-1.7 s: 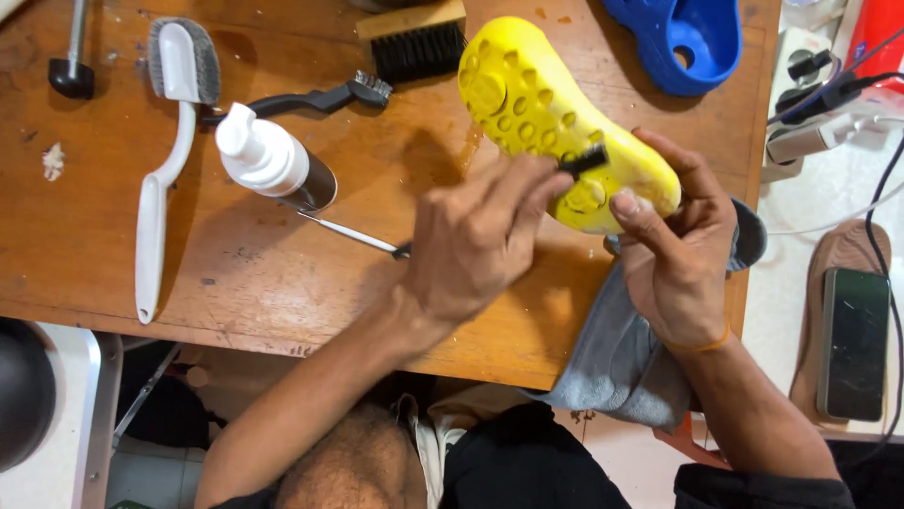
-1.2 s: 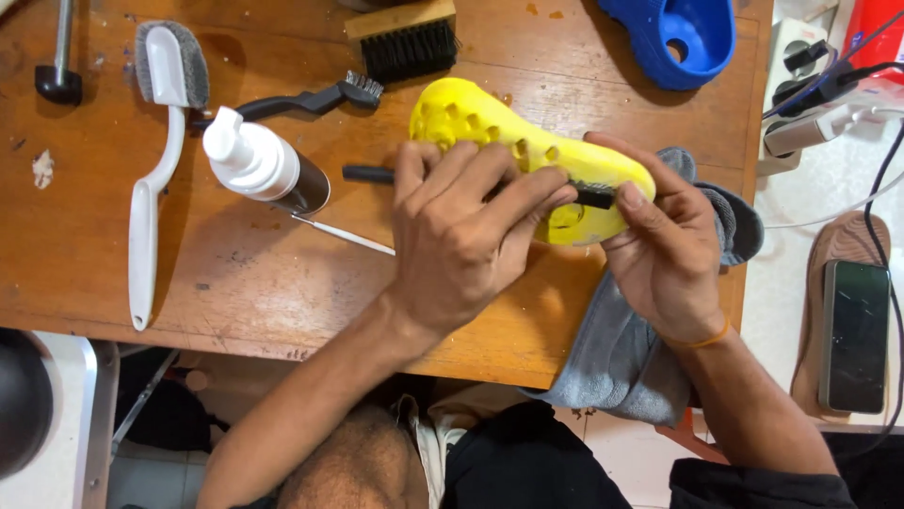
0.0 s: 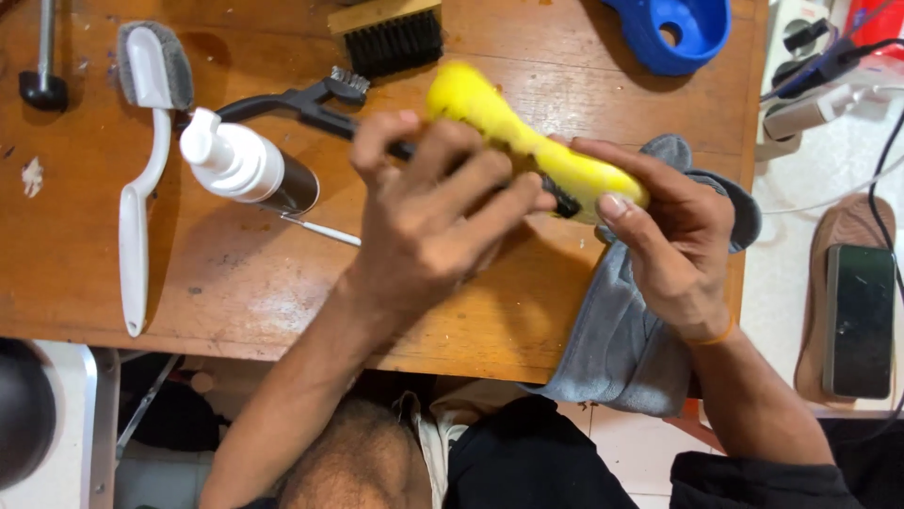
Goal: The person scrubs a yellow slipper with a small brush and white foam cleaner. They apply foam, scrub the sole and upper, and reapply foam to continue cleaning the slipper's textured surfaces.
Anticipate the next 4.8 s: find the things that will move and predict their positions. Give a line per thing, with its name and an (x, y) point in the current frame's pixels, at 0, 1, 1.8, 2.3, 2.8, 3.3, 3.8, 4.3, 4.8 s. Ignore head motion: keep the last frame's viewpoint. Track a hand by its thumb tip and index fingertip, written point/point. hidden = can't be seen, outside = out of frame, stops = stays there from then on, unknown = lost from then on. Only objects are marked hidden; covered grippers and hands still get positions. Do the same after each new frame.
yellow slipper: (534, 146) (542, 133) (538, 108) (522, 122) (536, 110) (555, 103) (532, 113) (546, 104) (550, 97)
thin straight black brush: (441, 161) (442, 163) (500, 216) (495, 205) (490, 223) (461, 205) (455, 180) (466, 188) (475, 194)
left hand: (575, 195)/(544, 191) (533, 157)/(511, 161) (536, 183)/(525, 184) (531, 178)/(516, 181) (525, 197)/(512, 197) (519, 186)/(524, 183) (521, 181)/(523, 184) (505, 185)/(528, 190) (531, 188)/(536, 188)
right hand: (603, 200)/(586, 147) (654, 178)/(626, 119) (606, 180)/(617, 115) (589, 188)/(593, 125) (606, 176)/(614, 114) (626, 159)/(626, 97) (602, 173)/(604, 110) (618, 152)/(597, 102) (628, 145)/(603, 95)

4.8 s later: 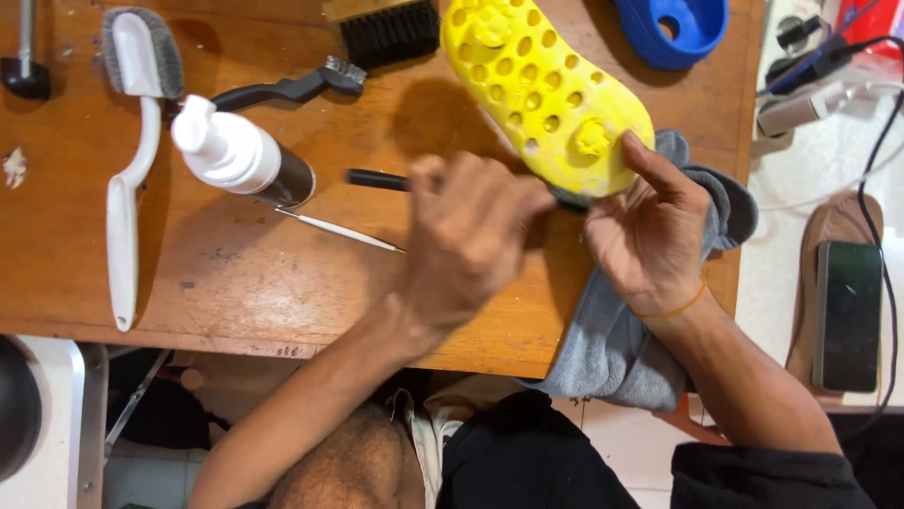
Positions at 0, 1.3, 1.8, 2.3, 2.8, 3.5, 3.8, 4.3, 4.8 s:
yellow slipper: (545, 91) (534, 96) (553, 91) (546, 95) (544, 97) (553, 101) (555, 97) (577, 89) (551, 101)
thin straight black brush: (470, 189) (462, 182) (473, 190) (466, 199) (475, 196) (409, 166) (465, 206) (466, 205) (464, 190)
left hand: (527, 183)/(532, 183) (545, 181)/(524, 179) (536, 174)/(522, 193) (516, 180)/(526, 186) (530, 191)/(532, 190) (510, 164)/(490, 163) (524, 180)/(516, 174) (517, 182)/(516, 174) (511, 177)/(505, 169)
right hand: (624, 138)/(598, 89) (597, 161)/(586, 108) (607, 156)/(580, 99) (608, 157)/(567, 103) (615, 157)/(567, 114) (598, 172)/(582, 108) (596, 180)/(580, 123) (592, 181)/(603, 127) (556, 187)/(597, 162)

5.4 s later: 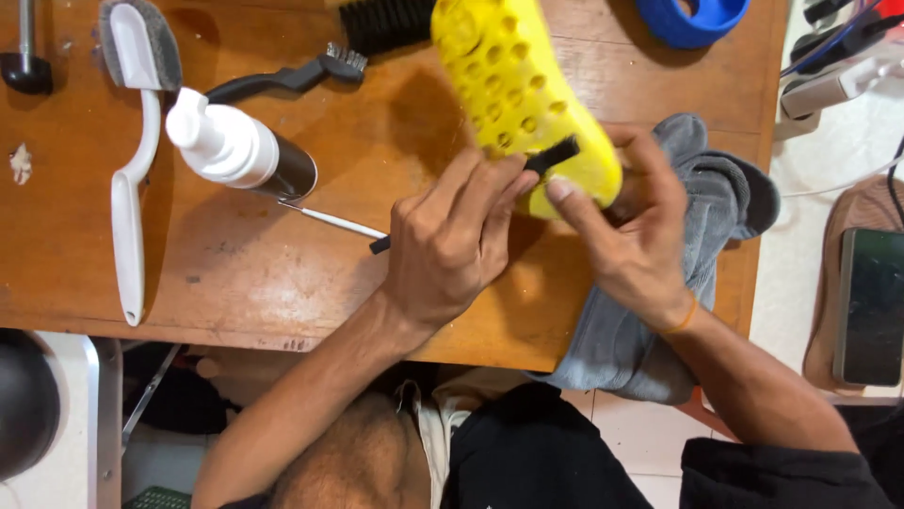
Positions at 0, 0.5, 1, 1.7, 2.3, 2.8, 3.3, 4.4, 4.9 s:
yellow slipper: (523, 102) (511, 107) (526, 101) (532, 101) (519, 100) (532, 92) (528, 88) (548, 109) (488, 129)
thin straight black brush: (475, 195) (473, 208) (465, 211) (434, 205) (448, 206) (441, 198) (438, 210) (408, 201) (450, 220)
left hand: (525, 182)/(521, 165) (533, 195)/(525, 180) (525, 193)/(516, 182) (496, 182)/(484, 172) (504, 185)/(494, 173) (486, 182)/(479, 177) (495, 191)/(489, 180) (452, 186)/(457, 160) (481, 216)/(516, 187)
right hand: (552, 182)/(575, 142) (550, 185)/(559, 138) (572, 175)/(586, 129) (582, 171)/(597, 124) (557, 184)/(582, 142) (567, 200)/(599, 166) (554, 201)/(586, 162) (562, 197)/(556, 122) (512, 230)/(504, 171)

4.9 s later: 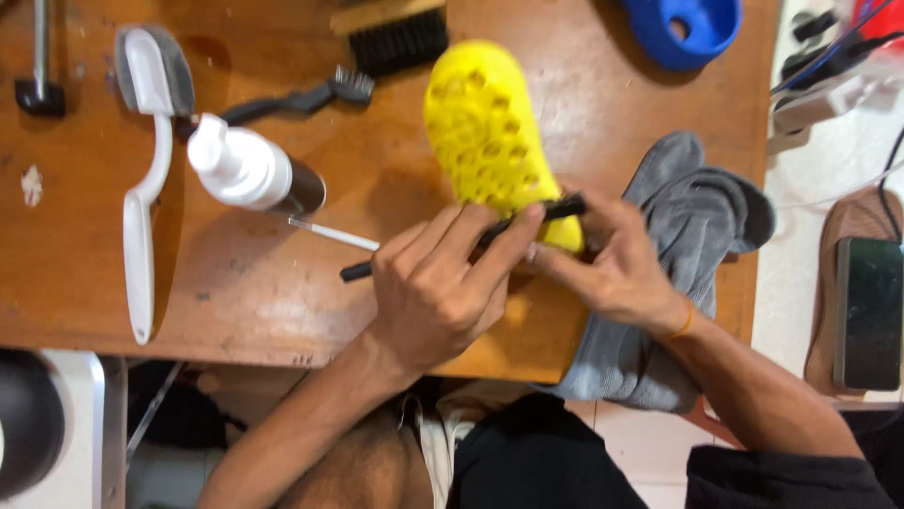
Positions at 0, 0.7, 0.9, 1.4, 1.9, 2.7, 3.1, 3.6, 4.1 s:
yellow slipper: (499, 148) (545, 131) (528, 143) (509, 150) (522, 147) (540, 134) (513, 154) (520, 149) (538, 129)
thin straight black brush: (463, 238) (423, 229) (443, 227) (460, 242) (455, 230) (440, 237) (440, 242) (441, 239) (426, 233)
left hand: (493, 233)/(528, 206) (457, 226)/(493, 189) (496, 220)/(507, 188) (499, 231)/(524, 208) (496, 227)/(520, 203) (471, 228)/(510, 199) (478, 231)/(513, 207) (481, 223)/(504, 205) (464, 219)/(495, 201)
right hand: (523, 246)/(514, 188) (537, 238)/(539, 180) (528, 247)/(523, 184) (522, 247)/(523, 193) (530, 242)/(527, 187) (534, 231)/(536, 176) (526, 240)/(522, 184) (531, 237)/(529, 181) (543, 226)/(545, 171)

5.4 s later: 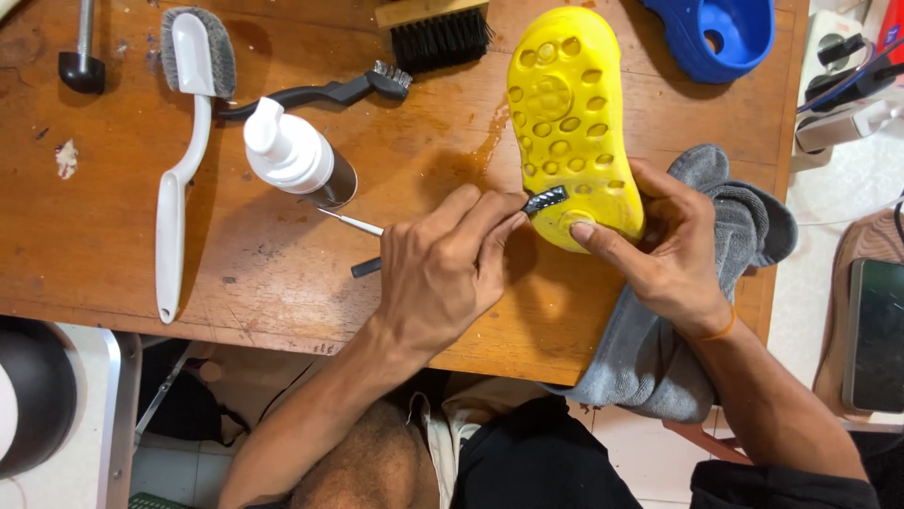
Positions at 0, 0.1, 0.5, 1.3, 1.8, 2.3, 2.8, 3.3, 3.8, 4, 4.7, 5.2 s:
yellow slipper: (572, 130) (578, 127) (576, 126) (568, 133) (569, 130) (582, 133) (603, 129) (573, 142) (570, 137) (553, 146) (542, 165) (557, 143)
thin straight black brush: (459, 232) (457, 242) (462, 235) (454, 237) (451, 237) (439, 242) (430, 229) (427, 231) (437, 228) (437, 227) (447, 228) (446, 221)
left hand: (519, 218)/(518, 209) (519, 223)/(519, 214) (521, 220)/(519, 214) (512, 217)/(513, 210) (518, 219)/(512, 209) (473, 229)/(511, 196) (487, 209)/(499, 200) (496, 212)/(495, 208) (500, 207)/(504, 207) (506, 212)/(501, 205) (506, 211)/(507, 199) (499, 206)/(513, 192)
right hand: (572, 226)/(580, 171) (574, 226)/(579, 171) (576, 224)/(581, 162) (572, 227)/(576, 171) (574, 222)/(580, 162) (601, 221)/(601, 152) (609, 230)/(607, 164) (592, 238)/(580, 184) (574, 237)/(575, 182) (565, 242)/(564, 185) (562, 247)/(555, 191) (561, 243)/(559, 191)

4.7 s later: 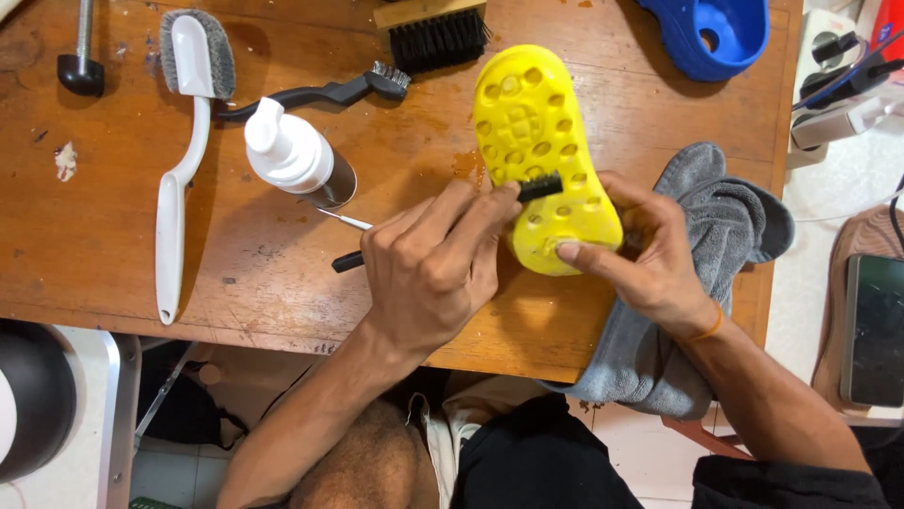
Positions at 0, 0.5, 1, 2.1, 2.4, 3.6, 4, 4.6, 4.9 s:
yellow slipper: (542, 160) (557, 138) (543, 149) (526, 167) (532, 166) (549, 163) (558, 158) (547, 156) (554, 159)
thin straight black brush: (448, 223) (447, 217) (446, 226) (478, 222) (478, 219) (429, 202) (423, 216) (455, 211) (441, 219)
left hand: (507, 206)/(508, 194) (500, 201)/(514, 186) (488, 201)/(514, 188) (531, 203)/(533, 192) (540, 202)/(539, 185) (493, 192)/(498, 182) (483, 190)/(495, 186) (512, 190)/(511, 179) (507, 194)/(504, 183)
right hand: (563, 242)/(556, 186) (562, 238)/(559, 186) (552, 239)/(546, 184) (542, 245)/(554, 228) (549, 246)/(550, 208) (602, 227)/(562, 169) (591, 237)/(573, 170) (562, 243)/(564, 182) (564, 247)/(564, 183)

